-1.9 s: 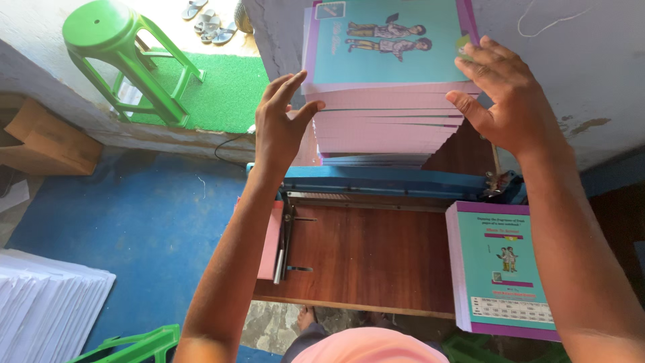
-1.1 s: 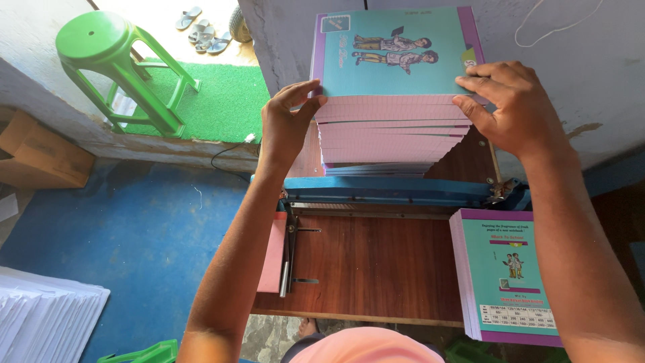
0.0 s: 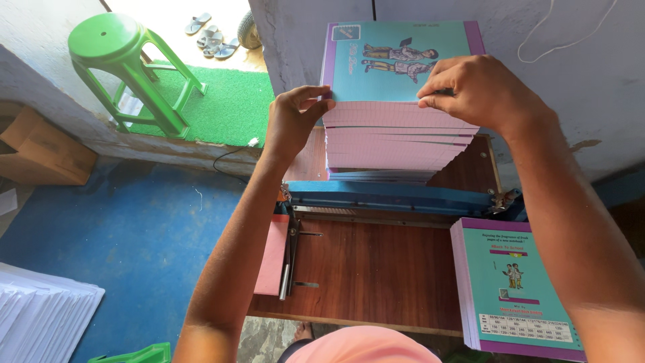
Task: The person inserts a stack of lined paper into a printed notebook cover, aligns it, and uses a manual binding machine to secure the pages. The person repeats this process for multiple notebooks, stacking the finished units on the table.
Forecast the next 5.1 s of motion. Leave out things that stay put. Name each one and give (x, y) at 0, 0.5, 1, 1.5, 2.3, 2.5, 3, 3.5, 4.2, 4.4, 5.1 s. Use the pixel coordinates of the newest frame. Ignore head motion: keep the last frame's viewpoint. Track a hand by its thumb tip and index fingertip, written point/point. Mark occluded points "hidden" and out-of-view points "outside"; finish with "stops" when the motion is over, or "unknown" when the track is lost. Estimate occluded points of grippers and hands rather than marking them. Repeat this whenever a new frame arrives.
teal printed cover with lined pages: (401, 61) (401, 59) (402, 54) (407, 79) (422, 152) (429, 201) (382, 247) (374, 244) (378, 240) stops
left hand: (333, 103)/(329, 87) (333, 103)/(327, 87) (369, 104)/(358, 75) (364, 108)/(373, 100) (353, 154)/(367, 144) (343, 205)/(358, 191) (345, 240)/(346, 238) (318, 235)/(321, 224) (324, 233)/(328, 224) (324, 232)/(330, 227) (322, 228)/(327, 226)
right hand: (422, 105)/(422, 98) (422, 99)/(421, 94) (426, 83)/(432, 83) (445, 134)/(447, 121) (500, 173)/(501, 163) (480, 205)/(476, 199) (421, 250)/(417, 242) (424, 250)/(423, 231) (428, 245)/(428, 231) (427, 241)/(425, 232) (439, 243)/(437, 237)

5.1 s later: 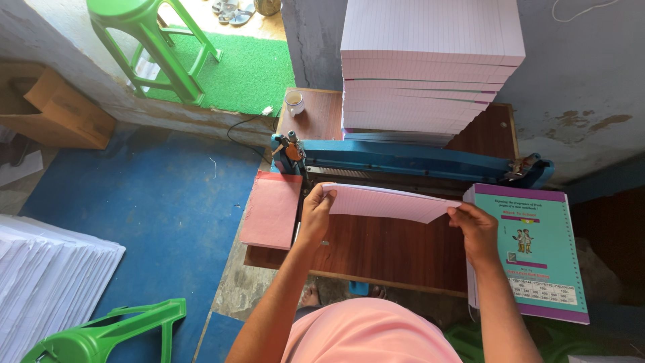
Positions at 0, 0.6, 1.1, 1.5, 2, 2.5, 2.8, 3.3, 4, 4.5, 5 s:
teal printed cover with lined pages: (389, 203) (390, 203) (391, 207) (387, 211) (375, 224) (373, 217) (369, 217) (368, 214) (360, 210) stops
left hand: (335, 189)/(340, 188) (334, 193)/(340, 187) (330, 199)/(340, 197) (319, 202)/(338, 205) (331, 215)/(339, 223) (335, 204)/(340, 211) (332, 201)/(336, 206) (334, 197)/(335, 205) (357, 230)/(358, 235) (348, 224)/(347, 230) (346, 224)/(339, 229)
right hand: (451, 210)/(449, 204) (456, 211)/(452, 203) (476, 204)/(454, 206) (453, 227)/(448, 226) (426, 245)/(421, 246) (423, 237)/(418, 237) (416, 242)/(411, 242) (417, 233)/(412, 232) (409, 226)/(405, 223) (403, 220)/(408, 213) (402, 212)/(396, 212)

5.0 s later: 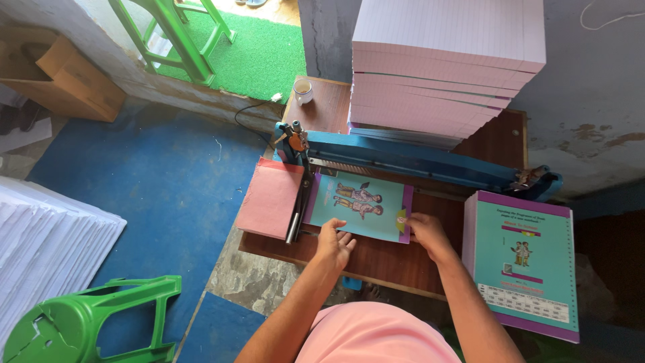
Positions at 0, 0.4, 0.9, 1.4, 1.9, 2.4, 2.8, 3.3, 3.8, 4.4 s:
left hand: (343, 219)/(337, 223) (342, 220)/(340, 219) (343, 222)/(347, 221) (346, 224)/(350, 223) (345, 223)/(348, 221) (345, 223)/(347, 222) (345, 223)/(346, 222) (339, 218)/(343, 222) (336, 229)/(339, 236) (361, 256)/(365, 231)
right hand: (401, 213)/(396, 212) (404, 211)/(397, 212) (407, 209)/(404, 211) (406, 209)/(405, 209) (405, 208)/(404, 209) (406, 210)/(405, 210) (405, 209)/(405, 210) (405, 209)/(404, 210) (397, 228)/(395, 227) (404, 229)/(402, 229)

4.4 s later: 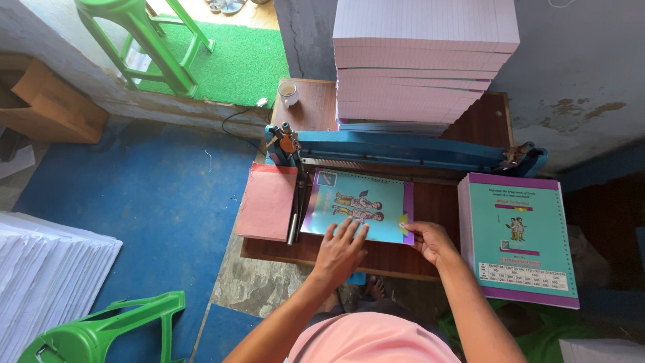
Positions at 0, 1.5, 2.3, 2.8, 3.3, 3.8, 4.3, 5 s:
teal printed cover with lined pages: (358, 206) (458, 173) (547, 237) (552, 233) (550, 231) (571, 222) (568, 222) (494, 217)
left hand: (363, 250)/(364, 224) (388, 172)/(390, 166) (480, 228)/(472, 230) (477, 228)/(467, 219) (479, 224)/(449, 211) (507, 221)/(452, 209) (491, 212)/(474, 209) (420, 189)/(415, 188)
right hand: (402, 219)/(400, 219) (476, 197)/(474, 190) (564, 250)/(567, 248) (560, 252)/(564, 248) (561, 238)/(560, 247) (583, 211)/(536, 232) (586, 203)/(562, 221) (474, 50)/(476, 42)

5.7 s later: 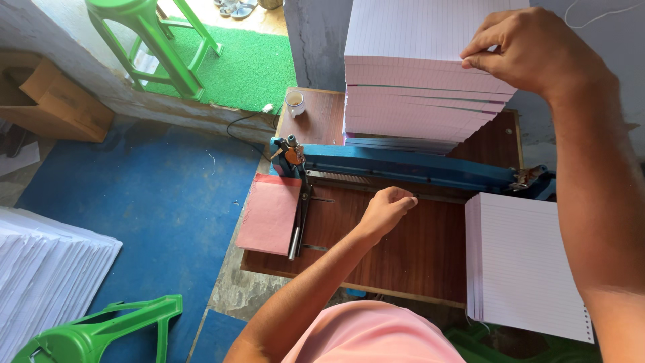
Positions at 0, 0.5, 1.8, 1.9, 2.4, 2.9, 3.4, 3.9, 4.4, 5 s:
bundle of lined paper: (435, 27) (435, 23) (436, 38) (436, 39) (431, 49) (420, 95) (381, 203) (370, 233) (368, 220) (361, 212)
left hand: (413, 199)/(409, 197) (415, 192)/(414, 191) (377, 69)/(384, 82) (375, 74)/(383, 84) (371, 87)/(377, 95) (346, 128)/(355, 134) (325, 218)/(333, 219) (329, 246)/(333, 255) (333, 236)/(337, 240) (324, 224)/(330, 228)
right hand: (465, 61)/(471, 57) (469, 52)/(476, 53) (519, 73)/(507, 83) (513, 75)/(511, 83) (508, 85)/(497, 92) (485, 143)/(476, 141) (432, 238)/(423, 234) (412, 259)/(404, 256) (409, 241)/(403, 245) (398, 227)/(393, 231)

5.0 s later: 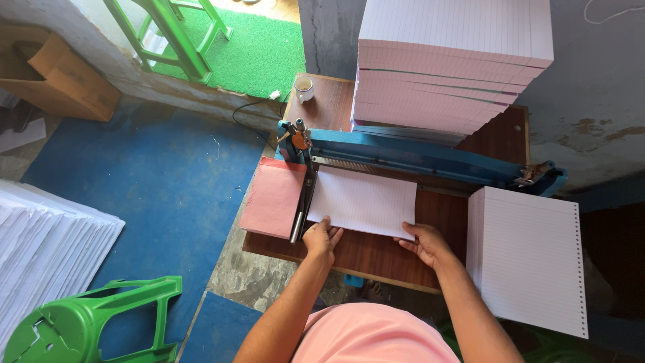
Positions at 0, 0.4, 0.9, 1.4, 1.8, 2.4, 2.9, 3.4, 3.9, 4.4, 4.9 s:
bundle of lined paper: (364, 202) (362, 201) (363, 202) (364, 202) (365, 202) (365, 202) (364, 202) (364, 205) (363, 211) (364, 210) (390, 195)
left hand: (326, 212)/(332, 215) (325, 211)/(330, 214) (327, 210)/(331, 214) (329, 210)/(335, 213) (328, 211)/(335, 215) (328, 211)/(334, 215) (328, 210)/(335, 215) (326, 213)/(332, 218) (359, 266)/(364, 246) (360, 234)/(368, 222) (360, 205)/(379, 184)
right hand: (400, 217)/(395, 222) (409, 218)/(406, 223) (407, 219)/(403, 221) (408, 218)/(405, 220) (409, 218)/(406, 220) (409, 219)/(408, 221) (408, 218)/(407, 219) (407, 222)/(403, 224) (409, 240)/(405, 241) (416, 239)/(411, 240) (420, 221)/(420, 211)

